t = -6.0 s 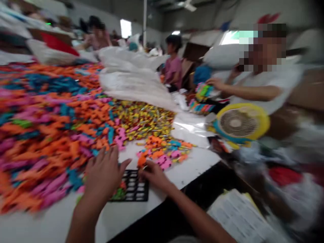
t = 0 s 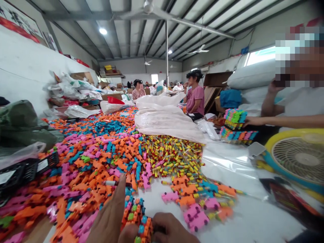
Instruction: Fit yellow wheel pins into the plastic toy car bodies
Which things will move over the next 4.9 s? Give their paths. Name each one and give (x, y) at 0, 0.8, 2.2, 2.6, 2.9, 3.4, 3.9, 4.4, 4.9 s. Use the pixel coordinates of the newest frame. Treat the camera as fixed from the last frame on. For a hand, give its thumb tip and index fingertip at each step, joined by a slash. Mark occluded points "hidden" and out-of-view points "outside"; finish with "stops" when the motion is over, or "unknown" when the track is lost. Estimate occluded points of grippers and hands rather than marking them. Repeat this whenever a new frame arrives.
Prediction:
pink toy car: (198, 222) (198, 222) (198, 222) (198, 222) (198, 222) (195, 212) (166, 199) (155, 213) (156, 213)
left hand: (135, 215)/(127, 184) (142, 213)/(141, 190) unknown

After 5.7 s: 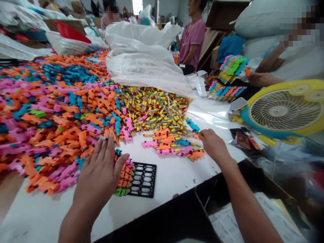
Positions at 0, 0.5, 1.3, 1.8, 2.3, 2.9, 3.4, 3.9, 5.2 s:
blue toy car: (193, 126) (134, 148) (131, 161) (131, 161) (131, 161) hidden hidden hidden hidden
pink toy car: (165, 151) (165, 151) (165, 151) (141, 185) (130, 195) stops
orange toy car with blue end: hidden hidden hidden (163, 148) (163, 148) (159, 158) (139, 181) (134, 184) (134, 184)
right hand: (198, 137)/(196, 136) (135, 162)/(135, 162) (173, 152)/(171, 151) (138, 195)/(135, 195) (181, 142)/(175, 139) (149, 174)/(148, 173) (140, 187)/(141, 187) (173, 147)/(171, 149) (192, 140)/(192, 142)

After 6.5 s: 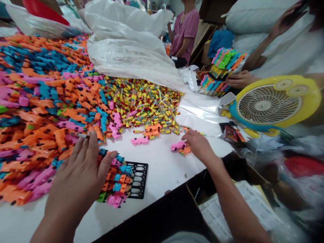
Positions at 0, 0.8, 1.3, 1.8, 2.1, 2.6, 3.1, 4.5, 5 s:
pink toy car: (179, 146) (157, 144) (128, 165) stops
orange toy car with green end: (186, 151) (186, 151) (186, 151) (190, 153) (149, 149) (132, 154) (130, 154) hidden (130, 154)
left hand: (110, 161)/(101, 134) (113, 156)/(93, 133) (111, 157)/(92, 134) (113, 159)/(92, 131) (113, 156)/(93, 134) (101, 166)/(109, 146) (110, 160)/(93, 136) unknown
right hand: (184, 141)/(179, 142) (156, 156)/(158, 155) (131, 171)/(132, 173) (198, 147)/(192, 147) (148, 161)/(147, 156) (133, 167)/(131, 164) (133, 167)/(129, 166) unknown

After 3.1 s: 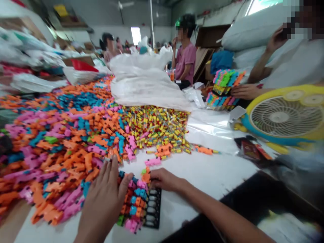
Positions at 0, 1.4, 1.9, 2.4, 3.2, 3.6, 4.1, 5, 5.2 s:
orange toy car with blue end: (205, 151) (205, 151) (205, 151) (188, 156) (150, 235) stops
pink toy car: (153, 162) (153, 162) (153, 162) (153, 162) (153, 162) (153, 162) (166, 183) (152, 222) (152, 222)
orange toy car with green end: (163, 153) (163, 153) (163, 153) (163, 153) (163, 153) (163, 153) (163, 153) (163, 153) (168, 161)

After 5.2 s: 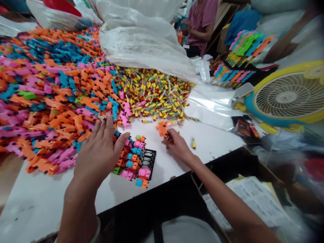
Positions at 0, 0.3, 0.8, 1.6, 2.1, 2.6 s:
orange toy car with green end: (162, 128) (157, 151) (145, 165) stops
orange toy car: (159, 120) (159, 120) (159, 120) (158, 155) (152, 157) (145, 163)
right hand: (163, 142)/(163, 139) (152, 166)/(152, 166) (155, 159)/(153, 159) (154, 165)/(155, 166) (158, 164)/(154, 166) (152, 167)/(152, 168)

